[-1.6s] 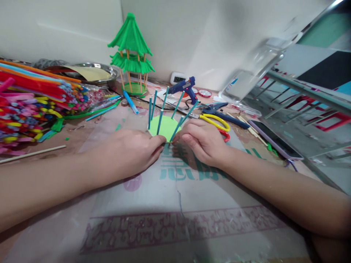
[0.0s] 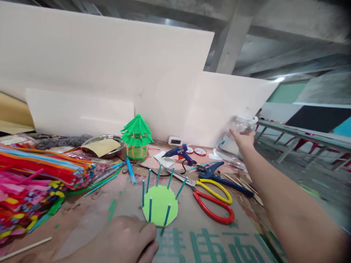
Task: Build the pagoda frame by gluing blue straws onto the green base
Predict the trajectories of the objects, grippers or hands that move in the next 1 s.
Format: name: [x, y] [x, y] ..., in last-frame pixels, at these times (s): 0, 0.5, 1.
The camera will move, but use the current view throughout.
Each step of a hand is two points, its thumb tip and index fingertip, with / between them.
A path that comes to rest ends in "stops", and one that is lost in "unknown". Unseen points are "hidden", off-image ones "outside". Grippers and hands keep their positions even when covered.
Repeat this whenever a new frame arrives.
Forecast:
clear plastic water bottle: [236, 141] [307, 132] hidden
white bottle lid: [246, 121] outside hidden
left hand: [148, 242]/[146, 252] [149, 254]/[145, 256] unknown
right hand: [238, 124]/[239, 123] [320, 107]/[324, 101] unknown

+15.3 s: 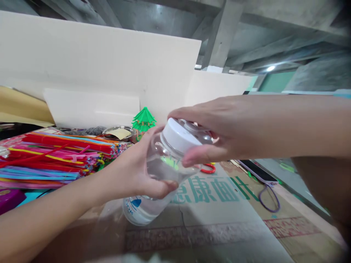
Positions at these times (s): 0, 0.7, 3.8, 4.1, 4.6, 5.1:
clear plastic water bottle: [159, 178] [159, 176] hidden [222, 124] stops
white bottle lid: [185, 137] [182, 132] hidden [228, 111] stops
left hand: [172, 184]/[172, 127] [171, 182]/[169, 125] [160, 171]/[154, 172] [165, 173]/[162, 172] [166, 175]/[162, 176] [166, 176]/[162, 175]
right hand: [195, 144]/[174, 119] [167, 150]/[181, 139] unknown

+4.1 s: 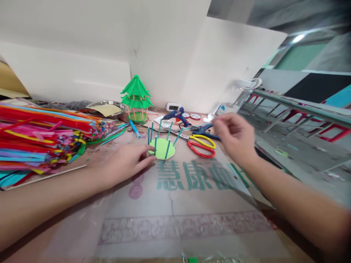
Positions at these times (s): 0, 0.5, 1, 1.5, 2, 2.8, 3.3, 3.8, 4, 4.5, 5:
left hand: [156, 157]/[153, 155] [158, 159]/[154, 159] [158, 159]/[154, 158] [158, 159]/[154, 159] [157, 160]/[154, 158] [154, 157]/[152, 160] [150, 152]/[147, 151] [157, 157]/[156, 159] [158, 159]/[155, 159] [157, 160]/[154, 162] [157, 162]/[152, 159]
right hand: [216, 120]/[216, 120] [164, 156]/[168, 152] [165, 154]/[167, 156] [165, 154]/[168, 158] [166, 152]/[170, 156] [176, 145]/[178, 149] [187, 132]/[187, 136] [182, 137]/[182, 137] stops

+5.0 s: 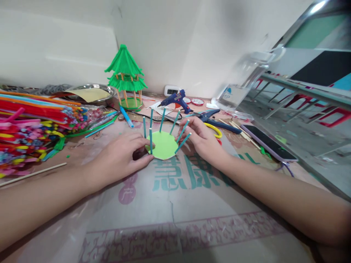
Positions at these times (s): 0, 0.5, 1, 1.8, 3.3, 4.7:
green paper base with upright blue straws: [162, 145] [161, 143] [161, 143] [161, 143] [164, 153] [156, 134]
short blue straw: hidden hidden hidden [138, 138] [141, 153] [158, 151]
left hand: [154, 156]/[147, 153] [135, 138]/[137, 140] [103, 129]/[101, 136] [140, 145]/[136, 155] [154, 159]/[154, 163] [153, 158]/[158, 156]
right hand: [182, 127]/[182, 127] [198, 108]/[200, 106] [191, 122]/[191, 119] [189, 125]/[187, 122] [170, 152]/[169, 152] [179, 111]/[182, 107]

